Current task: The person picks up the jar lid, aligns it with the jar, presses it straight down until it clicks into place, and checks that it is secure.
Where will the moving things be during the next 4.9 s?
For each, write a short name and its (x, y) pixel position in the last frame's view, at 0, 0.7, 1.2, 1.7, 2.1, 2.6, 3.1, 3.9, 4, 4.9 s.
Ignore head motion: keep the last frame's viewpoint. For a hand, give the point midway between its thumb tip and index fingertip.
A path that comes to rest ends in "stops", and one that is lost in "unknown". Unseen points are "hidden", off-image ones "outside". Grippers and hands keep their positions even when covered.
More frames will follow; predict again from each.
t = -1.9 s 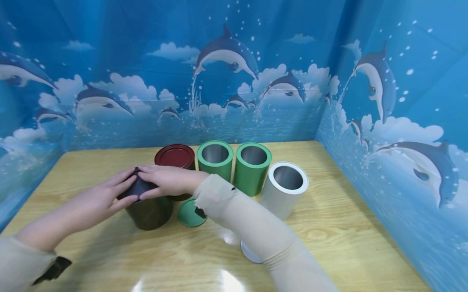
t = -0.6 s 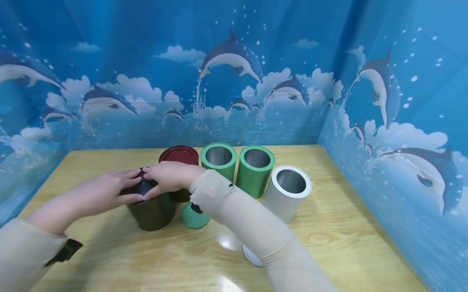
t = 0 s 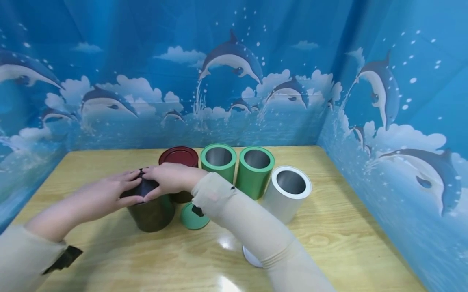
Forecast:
left hand: (145, 190) (136, 193) (137, 194) (138, 194) (136, 200) (135, 204) (137, 214) (139, 215) stops
right hand: (140, 189) (140, 189) (140, 190) (140, 189) (151, 195) (155, 191) (155, 200) stops

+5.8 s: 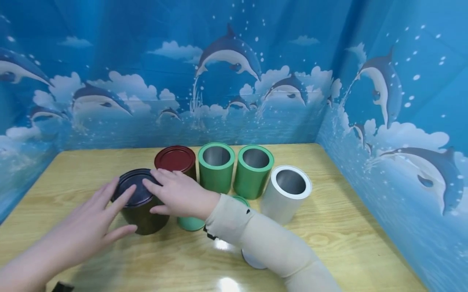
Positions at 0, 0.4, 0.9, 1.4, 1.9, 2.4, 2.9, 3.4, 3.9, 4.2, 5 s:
left hand: (138, 208) (137, 204) (145, 198) (143, 197) (143, 197) (142, 197) (137, 200) (136, 219) (135, 221) stops
right hand: (145, 198) (142, 199) (141, 197) (140, 196) (141, 196) (140, 196) (139, 198) (141, 204) (144, 208) (146, 208) (149, 208)

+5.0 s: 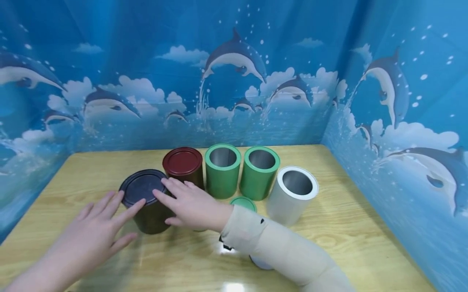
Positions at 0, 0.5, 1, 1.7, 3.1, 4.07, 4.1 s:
green round jar lid: (198, 230) (198, 230) (198, 230) (198, 230) (201, 219) stops
left hand: (142, 221) (159, 226) (175, 230) (194, 237) (202, 222) stops
right hand: (158, 208) (180, 207) (196, 211) (205, 217) stops

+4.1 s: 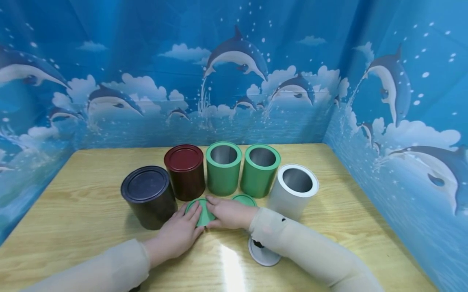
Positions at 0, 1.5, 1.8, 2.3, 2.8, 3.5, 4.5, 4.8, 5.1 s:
green round jar lid: (201, 213) (202, 207) (202, 206) (204, 203) (208, 200) (212, 195) (218, 187) (220, 184) (221, 181)

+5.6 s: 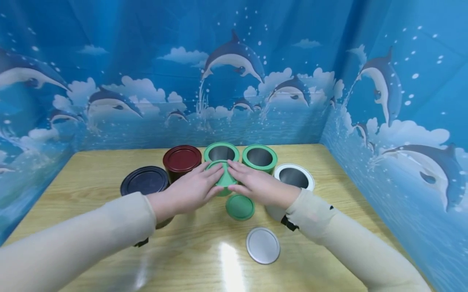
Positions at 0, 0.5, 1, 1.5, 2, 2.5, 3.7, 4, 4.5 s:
green round jar lid: (222, 174) (223, 167) (223, 161) (224, 158) (223, 155) (223, 152) (222, 154) (222, 154) hidden
left hand: (224, 180) (226, 172) (225, 166) (224, 161) unknown
right hand: (226, 178) (227, 169) (226, 165) (225, 161) (224, 158) stops

